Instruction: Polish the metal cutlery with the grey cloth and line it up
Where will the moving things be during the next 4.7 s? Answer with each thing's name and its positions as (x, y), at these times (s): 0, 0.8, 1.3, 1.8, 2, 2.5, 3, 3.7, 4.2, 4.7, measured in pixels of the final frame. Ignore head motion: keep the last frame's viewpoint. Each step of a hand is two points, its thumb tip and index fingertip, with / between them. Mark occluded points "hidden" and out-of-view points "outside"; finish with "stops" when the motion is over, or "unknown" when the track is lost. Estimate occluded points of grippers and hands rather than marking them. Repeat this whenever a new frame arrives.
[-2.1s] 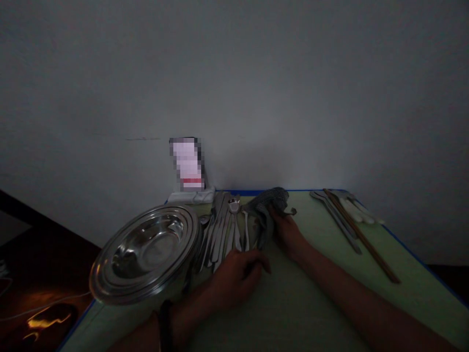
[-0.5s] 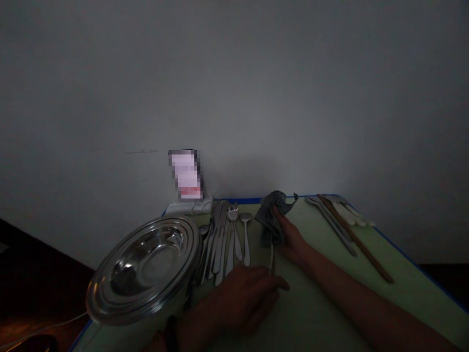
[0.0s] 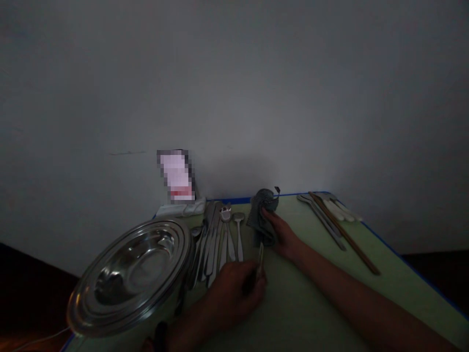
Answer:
grey cloth: (262, 216) (262, 221) (262, 222) (255, 222) (261, 223) (268, 220) (266, 216) (259, 229) (263, 224) (268, 226)
metal soup spoon: (262, 246) (262, 249) (263, 251) (257, 250) (259, 251) (264, 247) (259, 244) (259, 247) (260, 249) (270, 254)
left hand: (261, 280)/(260, 289) (264, 283)/(265, 279) (263, 287)/(265, 283) (260, 274)/(263, 272) (258, 278)/(261, 278) (264, 274)/(267, 279) (258, 264)/(257, 286) (259, 260)/(257, 283) (262, 270)/(260, 287) (257, 264)/(251, 287)

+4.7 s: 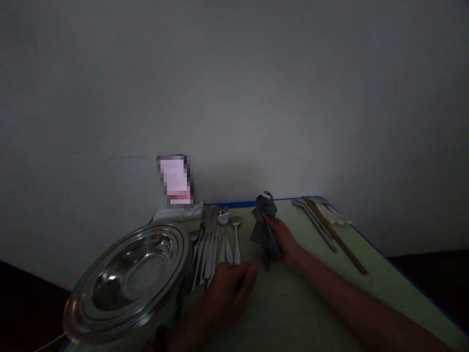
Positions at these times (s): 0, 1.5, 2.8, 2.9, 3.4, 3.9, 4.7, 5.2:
grey cloth: (265, 229) (288, 269) (292, 284) (294, 274) (279, 234) (272, 232) (273, 227) (277, 228)
metal soup spoon: (267, 256) (267, 257) (257, 256) (256, 243) (245, 198) (235, 206) (236, 205) (235, 201)
left hand: (254, 266)/(249, 289) (245, 251)/(248, 264) (237, 243)/(244, 255) (232, 228)/(238, 234) (237, 177)/(240, 184) (235, 193)/(230, 213) (232, 187)/(211, 220) (236, 188)/(225, 198)
right hand: (259, 214)/(256, 220) (293, 268)/(286, 264) (270, 264)/(275, 273) (270, 257)/(273, 261) (260, 210)/(263, 221) (253, 213)/(258, 222) (255, 218)/(257, 223) (251, 215)/(252, 222)

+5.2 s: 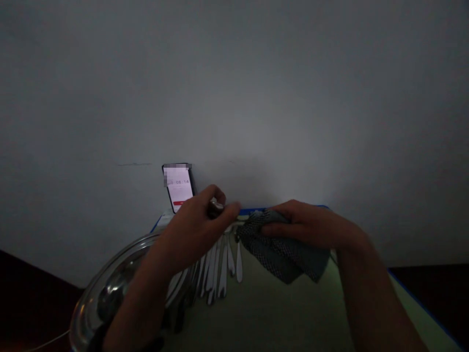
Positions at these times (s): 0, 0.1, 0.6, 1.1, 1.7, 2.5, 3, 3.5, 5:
grey cloth: (283, 250) (292, 249) (280, 270) (300, 247) (301, 241) (279, 230) (265, 177) (272, 197) (253, 196)
metal soup spoon: (240, 219) (240, 216) (240, 239) (235, 223) (245, 217) (231, 193) (210, 196) (235, 203) hidden
left hand: (242, 206)/(230, 215) (236, 202)/(224, 208) (239, 255)/(250, 237) (222, 234)/(221, 219) (237, 222)/(233, 211) (225, 190)/(226, 184) (214, 179)/(216, 196) (243, 204)/(247, 208) (238, 212)/(236, 232)
right hand: (257, 236)/(257, 240) (270, 232)/(269, 238) (253, 254)/(257, 260) (279, 229)/(279, 239) (278, 225)/(280, 234) (264, 211)/(264, 221) (290, 164)/(260, 165) (274, 181)/(254, 174) (257, 181)/(249, 178)

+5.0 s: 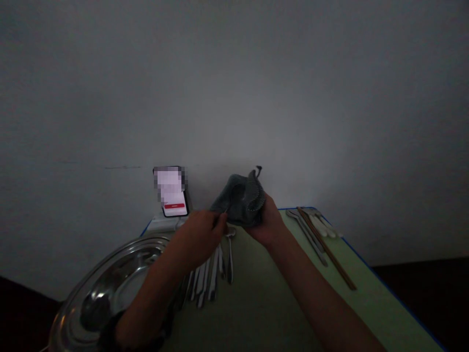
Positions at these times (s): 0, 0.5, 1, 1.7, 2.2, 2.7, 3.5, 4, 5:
grey cloth: (242, 199) (240, 198) (246, 193) (248, 191) (248, 191) (250, 192) (249, 195) (250, 195) (259, 180)
metal soup spoon: hidden hidden (224, 207) (228, 216) (226, 217) (228, 219) (235, 228) (236, 228) (227, 200)
left hand: (228, 215)/(226, 235) (234, 216)/(231, 244) (220, 214)/(220, 231) (229, 229)/(222, 244) (225, 234)/(220, 247) (214, 246)/(218, 221) (217, 285)/(231, 271) (210, 280)/(233, 272) (210, 225)/(215, 219)
right hand: (246, 185)/(238, 183) (240, 190)/(236, 188) (248, 183)/(243, 179) (256, 178)/(245, 178) (261, 175)/(244, 174) (258, 177)/(246, 177) (255, 176)/(243, 178) (255, 175)/(241, 179) (266, 173)/(259, 167)

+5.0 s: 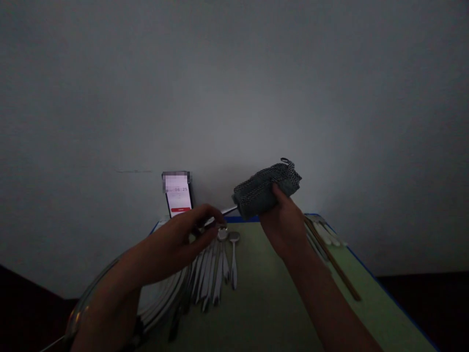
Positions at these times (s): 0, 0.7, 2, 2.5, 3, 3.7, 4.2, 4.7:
grey cloth: (266, 189) (253, 208) (254, 199) (245, 203) (240, 205) (250, 206) (247, 200) (255, 199)
metal soup spoon: (235, 207) (224, 218) (230, 212) (226, 214) (222, 208) (234, 214) (234, 218) (234, 221)
left hand: (219, 230)/(223, 225) (217, 228)/(219, 235) (216, 228)/(215, 244) (216, 227)/(214, 243) (210, 222)/(207, 242) (225, 234)/(221, 251) (227, 228)/(228, 246) (222, 240)/(223, 252)
right hand: (273, 182)/(266, 176) (254, 199)/(252, 203) (258, 197)/(256, 189) (253, 206)/(247, 189) (265, 193)/(252, 188) (250, 201)/(247, 191) (254, 191)/(247, 191) (258, 191)/(259, 182)

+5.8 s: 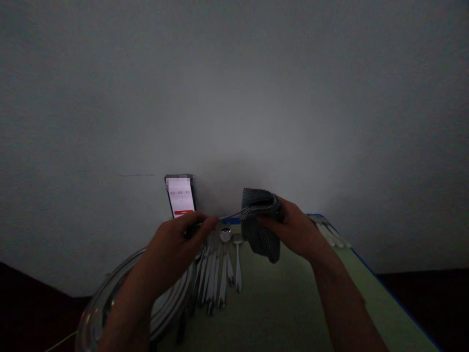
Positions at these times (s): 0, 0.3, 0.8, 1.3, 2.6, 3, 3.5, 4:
grey cloth: (261, 221) (269, 228) (264, 210) (266, 207) (256, 210) (262, 244) (285, 262) (246, 254)
metal soup spoon: (234, 215) (236, 219) (241, 225) (240, 225) (257, 204) (246, 223) (239, 233) hidden
left hand: (217, 221)/(213, 232) (227, 235)/(225, 252) (233, 239)/(231, 262) (247, 239)/(237, 266) (242, 253)/(238, 260) (215, 219)/(219, 212) (206, 219)/(208, 217) (231, 231)/(233, 234)
right hand: (259, 218)/(251, 207) (270, 225)/(259, 215) (260, 204)/(259, 192) (272, 193)/(257, 198) (259, 193)/(250, 197) (252, 235)/(249, 242) (270, 249)/(266, 250) (240, 241)/(236, 241)

